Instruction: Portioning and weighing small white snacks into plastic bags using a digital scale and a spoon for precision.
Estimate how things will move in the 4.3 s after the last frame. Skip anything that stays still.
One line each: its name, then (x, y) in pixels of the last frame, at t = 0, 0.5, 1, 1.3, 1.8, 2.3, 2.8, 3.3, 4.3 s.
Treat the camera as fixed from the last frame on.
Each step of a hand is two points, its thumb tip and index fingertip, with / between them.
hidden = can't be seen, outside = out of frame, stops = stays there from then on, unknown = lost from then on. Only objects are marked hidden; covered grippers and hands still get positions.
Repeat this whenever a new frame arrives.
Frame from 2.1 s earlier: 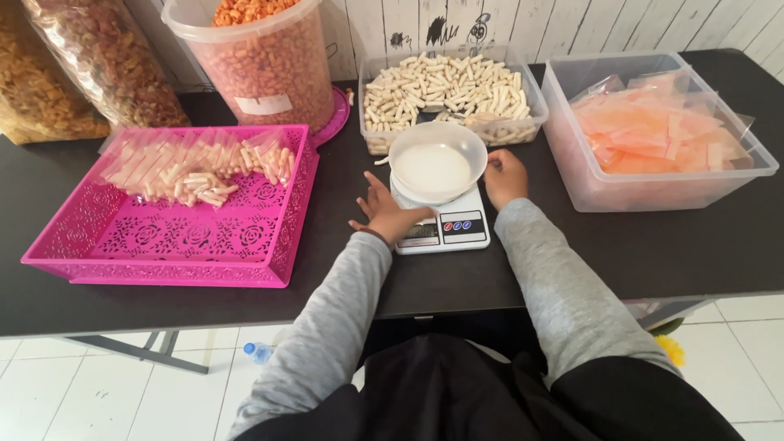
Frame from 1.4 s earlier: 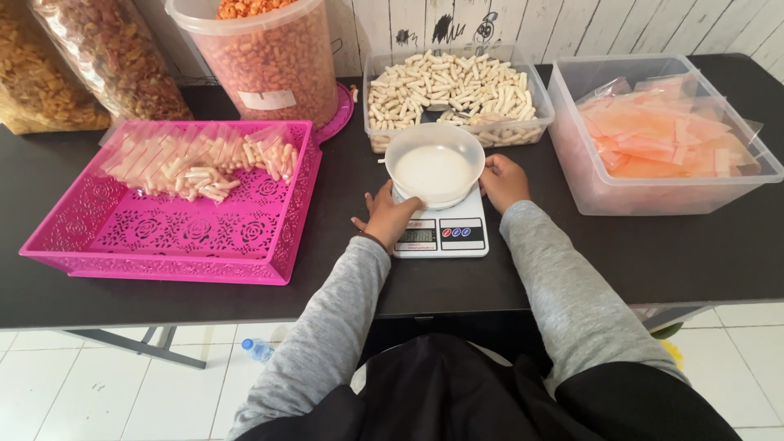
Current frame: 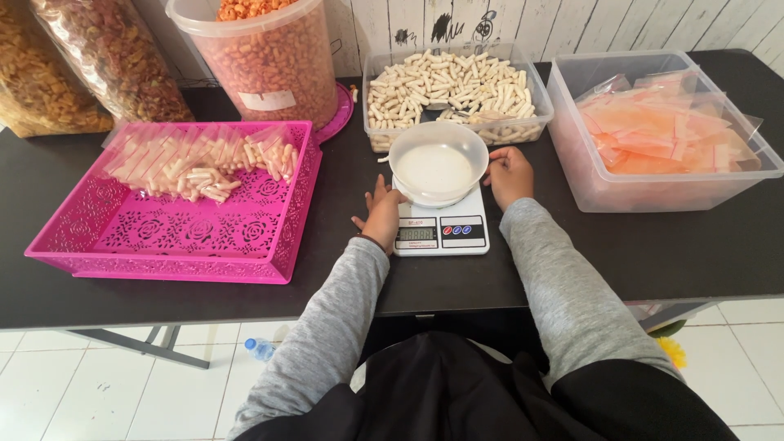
small prefilled zip bag of white snacks: hidden hidden hidden hidden (447, 110) (437, 137) (437, 137) (436, 139) (231, 185)
left hand: (404, 201)/(379, 177) (404, 201)/(379, 178) (379, 152)/(349, 131) (399, 92)/(389, 77) (438, 93)/(436, 88) (409, 106)/(405, 87) (400, 108)/(396, 93) (426, 123)/(418, 97) (220, 175)/(218, 175)
right hand: (498, 168)/(490, 158) (497, 168)/(490, 158) (501, 147)/(525, 111) (501, 123)/(501, 121) (467, 89)/(462, 85) (471, 102)/(471, 76) (489, 90)/(490, 72) (445, 114)/(447, 108) (260, 218)/(248, 202)

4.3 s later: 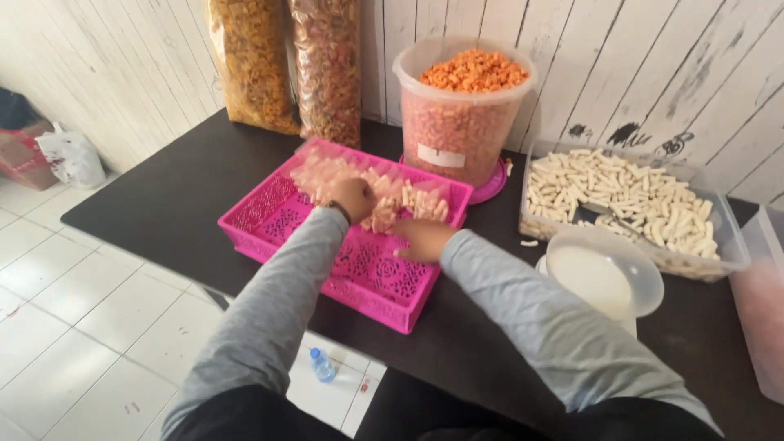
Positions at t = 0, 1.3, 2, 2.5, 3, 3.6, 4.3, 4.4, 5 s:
small clear zip bag: hidden hidden hidden outside (673, 170) (602, 198) (606, 181) (610, 179) (602, 190)
left hand: (371, 198)/(367, 197) (552, 193)/(551, 186) (586, 183)/(577, 186) (580, 176)/(575, 180) (585, 186)/(579, 175) (595, 194)/(591, 191) (605, 207)/(608, 154) (595, 177)/(585, 143) (591, 211)/(617, 167)
right hand: (398, 252)/(390, 233) (783, 265)/outside outside outside (695, 182)/(688, 171) (623, 187)/(624, 180) (629, 188)/(625, 183) (631, 190)/(632, 177) (606, 199)/(613, 178)

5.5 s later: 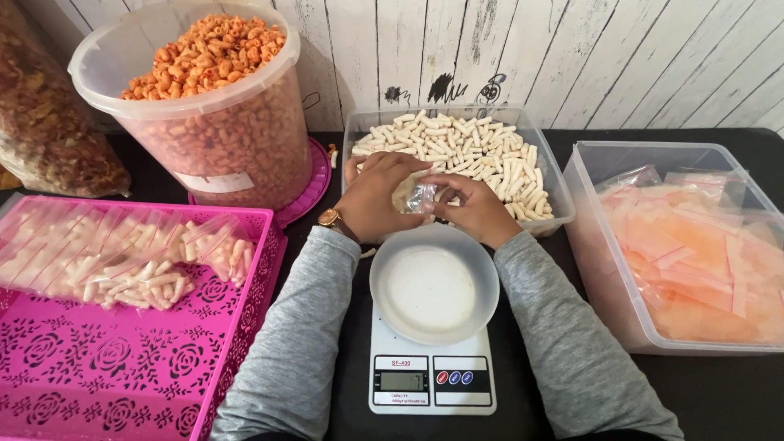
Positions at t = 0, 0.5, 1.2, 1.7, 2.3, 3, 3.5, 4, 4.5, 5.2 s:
small clear zip bag: (416, 196) (412, 195) (414, 194) (394, 180) (389, 179) (392, 180) (380, 170) (403, 190) (406, 189) (363, 150)
metal spoon: hidden hidden hidden (458, 192) (454, 183) (447, 198) (451, 189) (472, 172) (453, 171) (456, 163)
left hand: (422, 222)/(430, 167) (418, 216)/(425, 173) (421, 220)/(426, 172) (416, 202)/(398, 160) (417, 194)/(395, 159) (418, 196)/(395, 160) (407, 181)/(379, 151) (422, 211)/(399, 177) (426, 212)/(403, 172) (388, 151)/(352, 128)
right hand: (426, 209)/(426, 178) (428, 203)/(423, 182) (428, 212)/(428, 176) (482, 215)/(493, 208) (491, 184)/(492, 185) (466, 183)/(456, 189) (498, 162)/(486, 167) (529, 150)/(522, 154) (497, 149)/(484, 157) (506, 149)/(496, 157)

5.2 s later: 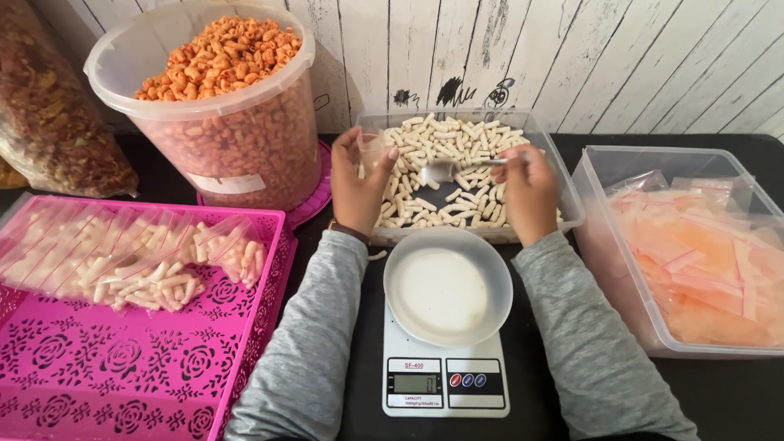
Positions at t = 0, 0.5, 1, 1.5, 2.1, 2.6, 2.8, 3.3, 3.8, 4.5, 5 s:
small clear zip bag: (372, 152) (379, 160) (388, 168) (410, 178) (382, 152) (381, 161) (382, 161) (399, 176) (405, 180) (375, 159) (395, 170)
metal spoon: (466, 165) (457, 200) (467, 178) (469, 159) (455, 179) (448, 203) (453, 197) (481, 167) (458, 155) (464, 198) (476, 177)
left hand: (398, 153)/(361, 130) (408, 165)/(372, 136) (412, 175)/(382, 144) (430, 194)/(402, 161) (409, 161)/(374, 129) (408, 165)/(372, 138) (407, 165)/(372, 138) (425, 187)/(396, 153) (425, 191)/(402, 160) (400, 158)/(366, 141) (420, 179)/(387, 150)
right hand: (515, 152)/(504, 160) (481, 178)/(472, 185) (520, 162)/(510, 165) (519, 144)/(508, 150) (495, 162)/(482, 167) (476, 183)/(462, 188) (488, 177)/(473, 180) (536, 157)/(524, 157) (511, 148)/(497, 147) (494, 172)/(478, 182) (534, 160)/(521, 164)

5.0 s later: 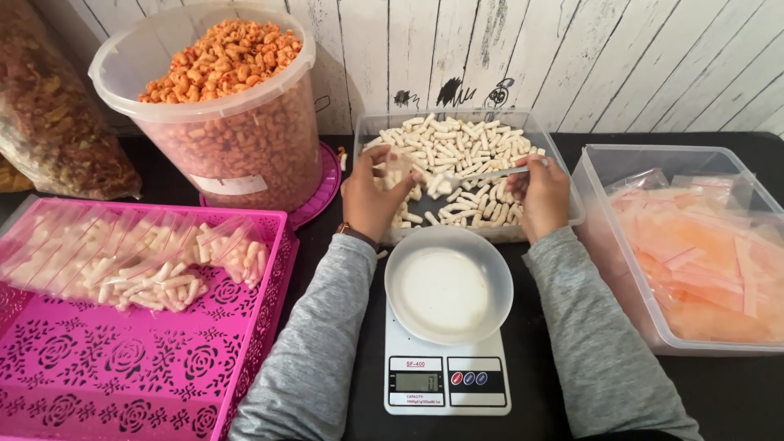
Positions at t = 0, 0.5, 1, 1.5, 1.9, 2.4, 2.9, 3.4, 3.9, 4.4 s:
small clear zip bag: (394, 170) (408, 181) (404, 178) (401, 175) (402, 175) (406, 179) (412, 181) (403, 173) (385, 163) (385, 166)
metal spoon: (475, 176) (466, 156) (464, 158) (467, 147) (464, 154) (456, 165) (472, 153) (462, 152) (448, 188) (460, 184)
left hand: (420, 179)/(387, 150) (431, 198)/(403, 163) (428, 189)/(396, 155) (426, 189)/(394, 150) (426, 189)/(395, 149) (426, 193)/(401, 148) (432, 196)/(410, 150) (430, 186)/(403, 149) (412, 167)/(383, 137) (412, 170)/(367, 135)
right hand: (533, 159)/(521, 164) (524, 147)/(513, 150) (529, 152)/(513, 153) (533, 150)/(516, 149) (522, 154)/(506, 155) (510, 157)/(495, 161) (542, 152)/(526, 151) (527, 159)/(511, 155) (480, 176)/(469, 178) (507, 169)/(495, 169)

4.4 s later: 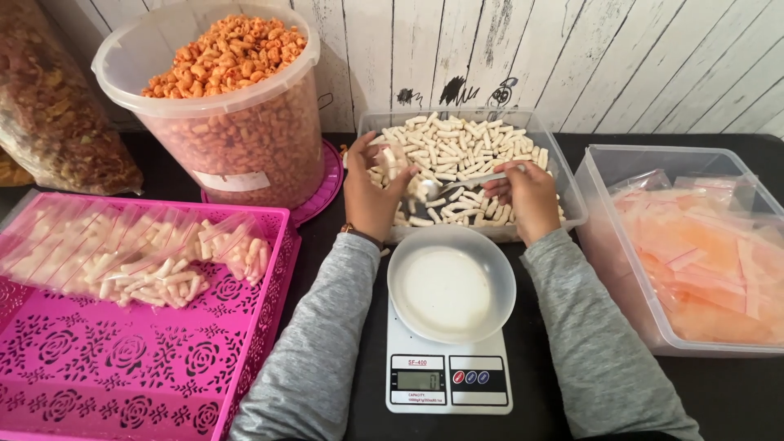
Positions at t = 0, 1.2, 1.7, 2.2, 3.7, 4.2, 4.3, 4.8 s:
small clear zip bag: (388, 164) (406, 175) (407, 179) (412, 182) (445, 207) stops
metal spoon: (463, 183) (466, 148) (460, 161) (454, 165) hidden hidden hidden hidden
left hand: (415, 168)/(370, 133) (429, 189)/(390, 138) (426, 192)/(394, 142) (429, 197)/(406, 145) (440, 210)/(442, 201) (434, 205)/(437, 187) (440, 214)/(440, 189) (437, 208)/(439, 201)
right hand: (510, 168)/(498, 169) (534, 146)/(518, 146) (527, 146)/(512, 150) (507, 152)/(494, 155) (454, 197)/(454, 193) (448, 208)/(449, 198) stops

